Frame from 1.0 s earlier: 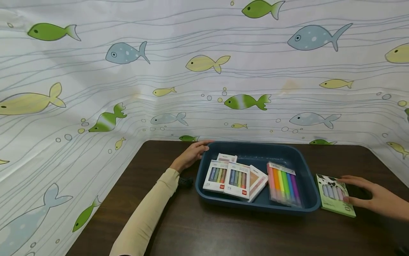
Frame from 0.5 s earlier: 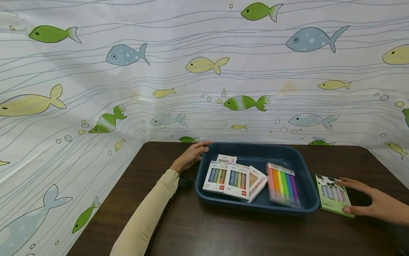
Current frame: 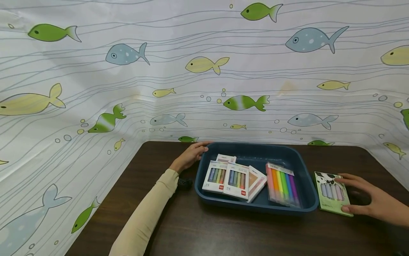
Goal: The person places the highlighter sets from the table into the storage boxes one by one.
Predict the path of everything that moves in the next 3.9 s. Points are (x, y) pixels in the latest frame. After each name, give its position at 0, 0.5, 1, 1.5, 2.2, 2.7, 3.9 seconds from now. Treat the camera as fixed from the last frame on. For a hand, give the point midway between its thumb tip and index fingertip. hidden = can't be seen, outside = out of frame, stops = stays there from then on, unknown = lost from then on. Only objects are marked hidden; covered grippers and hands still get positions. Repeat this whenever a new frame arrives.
green cow-print highlighter box: (333, 193) (331, 195) (331, 197) (334, 193) (340, 189) (341, 189) (338, 188)
right hand: (337, 193) (337, 188) (337, 187) (342, 183) (350, 178) (350, 178) (347, 177)

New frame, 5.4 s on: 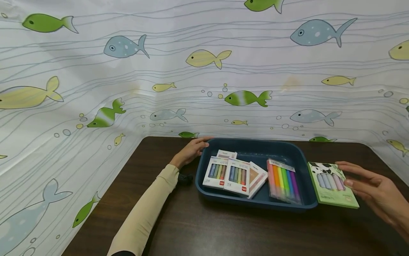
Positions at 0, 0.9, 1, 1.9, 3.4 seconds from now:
green cow-print highlighter box: (332, 184) (321, 179) (320, 178) (301, 172) (269, 174)
right hand: (342, 173) (330, 168) (329, 168) (309, 161) (277, 164)

